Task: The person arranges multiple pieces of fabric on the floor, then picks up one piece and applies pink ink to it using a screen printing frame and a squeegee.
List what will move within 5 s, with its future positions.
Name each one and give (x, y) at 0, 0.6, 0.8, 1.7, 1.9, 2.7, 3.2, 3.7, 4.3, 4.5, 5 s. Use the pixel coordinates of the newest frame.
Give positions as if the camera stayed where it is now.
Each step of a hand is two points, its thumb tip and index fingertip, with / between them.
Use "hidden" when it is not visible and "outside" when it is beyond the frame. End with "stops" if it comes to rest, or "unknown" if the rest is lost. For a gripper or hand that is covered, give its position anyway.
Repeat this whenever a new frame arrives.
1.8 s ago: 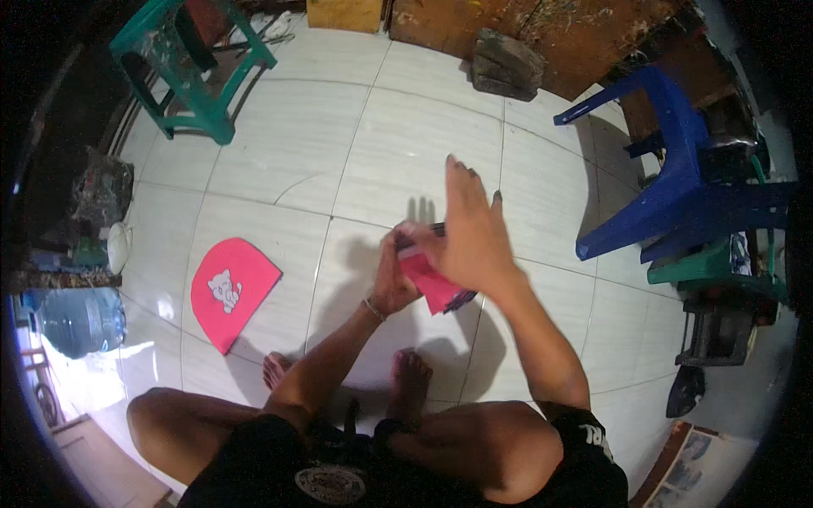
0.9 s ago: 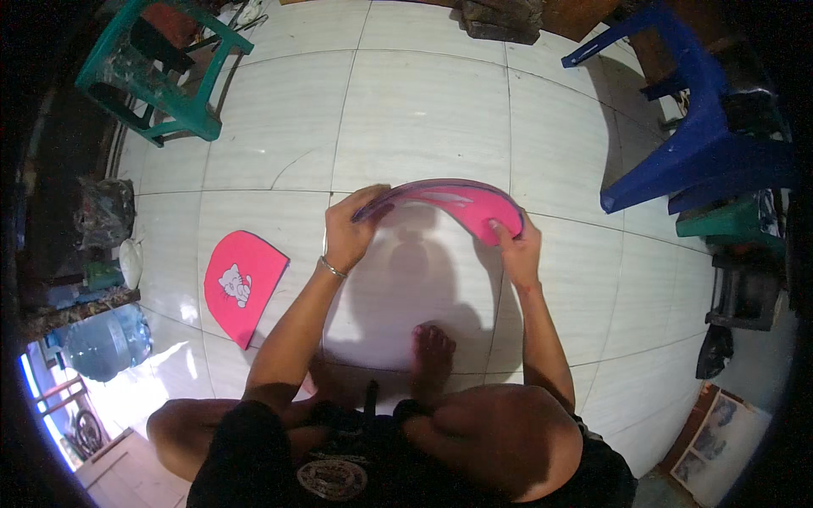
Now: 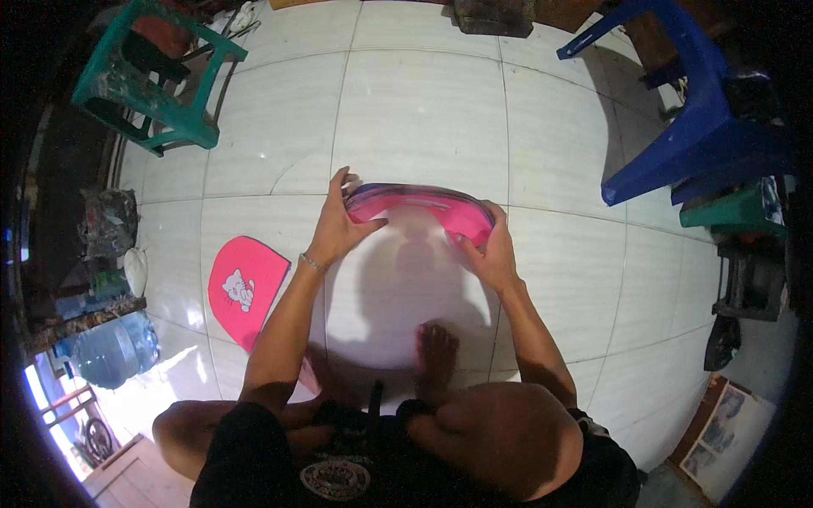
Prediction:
stack of pink and purple fabric pieces: (419, 203) (414, 211) (429, 212) (256, 295) (252, 286) (259, 280) (252, 287) (227, 293) (229, 288) (220, 285) (230, 266)
left hand: (383, 206)/(367, 174) (375, 215)/(373, 186) (385, 214)/(375, 203) (243, 323)/(245, 319) (236, 310)/(241, 308) (243, 296)/(225, 295) (233, 304)/(232, 298) (211, 312)/(197, 301) (213, 310)/(207, 299) (203, 305)/(200, 292) (218, 301)/(233, 279)
right hand: (472, 225)/(486, 204) (474, 224)/(484, 205) (477, 223)/(482, 207) (266, 267)/(262, 255) (263, 256)/(265, 245) (265, 256)/(270, 225) (260, 265)/(261, 254) (245, 263)/(235, 251) (251, 274)/(250, 266) (235, 270)/(235, 261) (269, 277)/(258, 270)

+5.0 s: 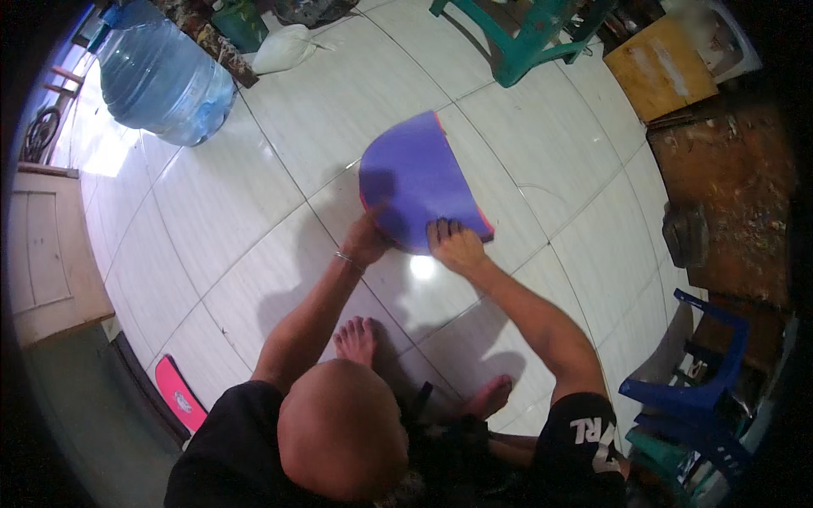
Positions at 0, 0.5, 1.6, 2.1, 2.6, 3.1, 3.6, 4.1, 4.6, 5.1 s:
stack of pink and purple fabric pieces: (417, 182) (416, 189) (438, 239) (443, 198) (441, 195) (437, 194) (412, 222) (396, 247) (392, 245) (400, 444)
left hand: (368, 192)/(397, 190) (392, 233)/(393, 207) (396, 200)/(392, 193) (390, 189)/(386, 174) (382, 179)/(384, 172) (371, 174)/(376, 166) (355, 177)/(369, 157) (346, 284)/(350, 298) (367, 268)/(366, 273) (356, 450)/(352, 454)
right hand: (442, 233)/(440, 217) (441, 236)/(456, 211) (504, 246)/(500, 231) (505, 225)/(510, 215) (508, 219)/(515, 212) (504, 223)/(513, 214) (479, 254)/(476, 234) (442, 290)/(441, 286) (438, 292)/(436, 294) (489, 455)/(484, 439)

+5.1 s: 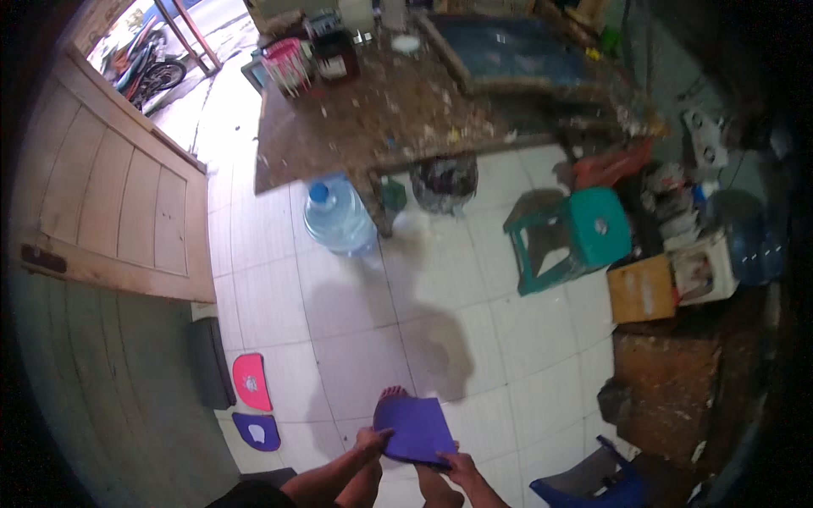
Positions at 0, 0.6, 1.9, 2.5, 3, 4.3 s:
stack of pink and purple fabric pieces: (414, 428) (409, 123) (361, 139) (391, 96) stops
green plastic stool: (574, 236) (574, 236) (587, 265) (602, 231) hidden hidden
small wooden squeegee: hidden hidden hidden hidden (576, 69) (539, 38)
left hand: (395, 428)/(388, 432) (364, 133)/(363, 139) (325, 143)/(325, 155) (372, 109)/(359, 107) (537, 85)/(525, 70) (549, 89)/(537, 78)
right hand: (440, 450)/(441, 444) (443, 165)/(441, 159) (571, 240)/(571, 238) (579, 227)/(576, 229) (681, 133)/(684, 139) (543, 39)/(533, 31)

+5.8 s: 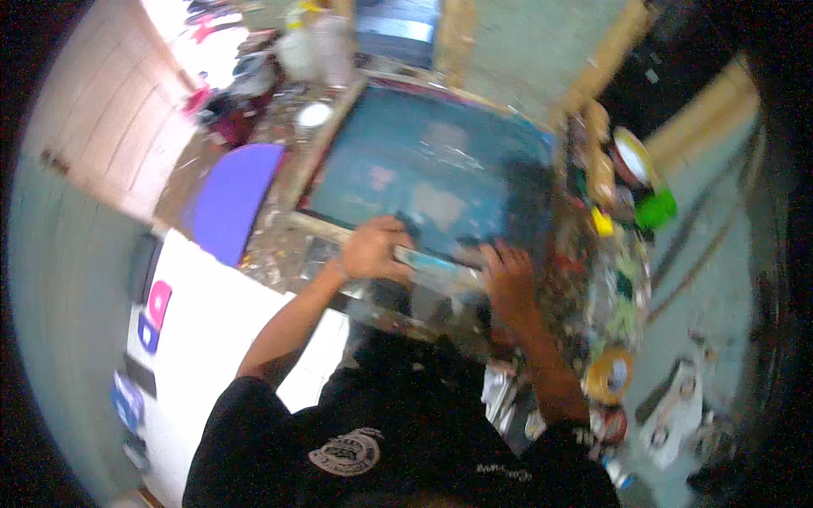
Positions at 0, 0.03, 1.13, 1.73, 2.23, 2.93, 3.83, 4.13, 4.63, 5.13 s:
pink ink can: (199, 105) (199, 105) (204, 111) (139, 153) (416, 148) (507, 196) (486, 161) (494, 153) (471, 158) (461, 155)
ink-covered spoon: (188, 101) (188, 101) (188, 101) (114, 134) (415, 117) (547, 192) (517, 167) (515, 162) (516, 157) (537, 153)
left hand: (408, 278)/(403, 249) (411, 278)/(406, 249) (215, 123)/(191, 109) (148, 156)/(137, 155) (431, 207)/(396, 114) (510, 238)/(502, 160) (475, 200)/(469, 130) (480, 185)/(482, 117) (467, 194)/(450, 130) (458, 188)/(437, 128)
right hand: (486, 268)/(483, 245) (486, 272)/(484, 248) (552, 204)/(563, 196) (535, 157)/(538, 142) (435, 134)/(440, 94) (539, 197)/(537, 183) (526, 162)/(534, 166) (524, 151)/(523, 157) (568, 155)/(559, 159) (589, 153)/(582, 153)

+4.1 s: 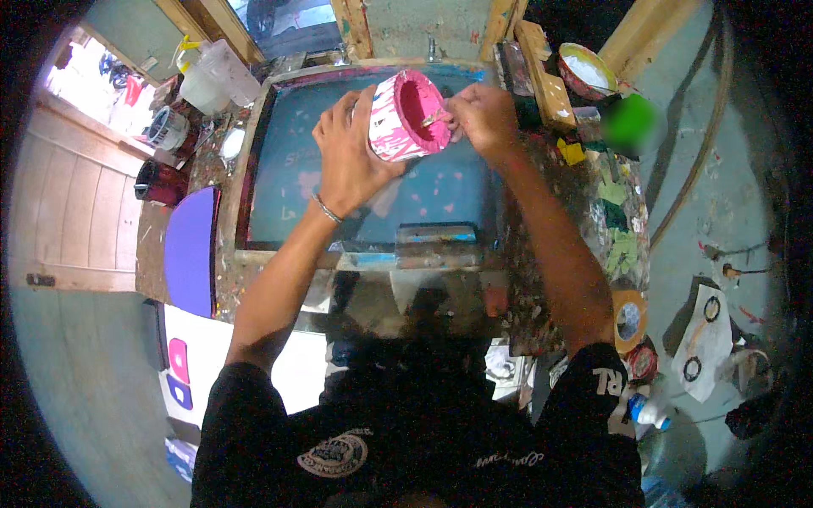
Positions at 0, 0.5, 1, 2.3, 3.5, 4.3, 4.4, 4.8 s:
pink ink can: (409, 117) (389, 127) (378, 127) (357, 130) (416, 112) (121, 229) (108, 244) (124, 229)
ink-covered spoon: (436, 118) (436, 111) (462, 98) (458, 109) (447, 90) (119, 218) (104, 225) (115, 219)
left hand: (404, 158)/(374, 85) (397, 170)/(353, 111) (386, 167)/(339, 114) (372, 172)/(322, 119) (438, 155)/(383, 97) (179, 222)/(134, 219) (151, 233)/(116, 238) (146, 226)/(125, 240)
right hand: (443, 102)/(447, 108) (497, 89)/(490, 96) (525, 78)/(517, 81) (504, 87)/(505, 93) (477, 67)/(480, 72) (515, 136)/(510, 126) (517, 151)/(509, 137) (484, 162)/(482, 157)

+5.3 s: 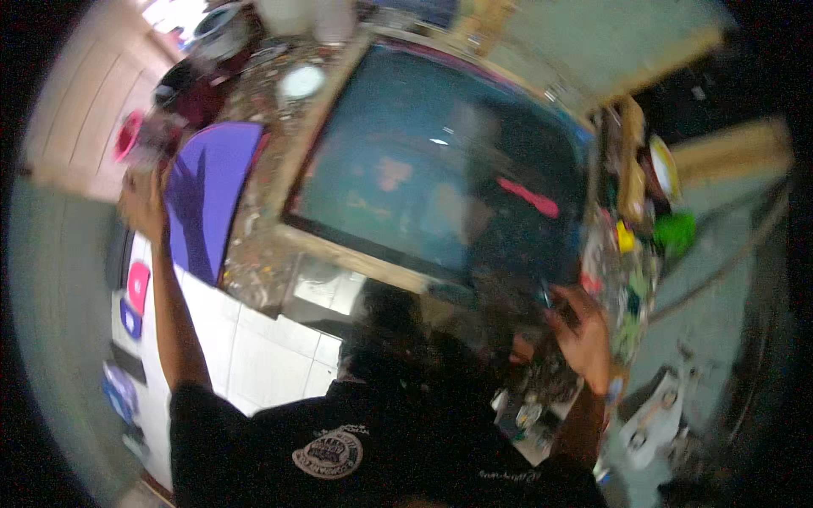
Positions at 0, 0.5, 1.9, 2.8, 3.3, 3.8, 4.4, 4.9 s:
small wooden squeegee: hidden (492, 282) (484, 280) (475, 279) (485, 284) (479, 284) (488, 285) (494, 277)
left hand: (161, 168)/(142, 172) (430, 293)/(441, 262) (449, 302)/(462, 273) (460, 302)/(483, 272) (470, 306)/(493, 271) (458, 302)/(483, 275) (459, 301)/(484, 267) (426, 289)/(430, 265)
right hand: (547, 312)/(557, 290) (500, 320)/(519, 289) (488, 315)/(506, 285) (490, 308)/(506, 281) (495, 315)/(517, 281) (493, 312)/(506, 281) (493, 311)/(506, 279) (500, 309)/(513, 278)

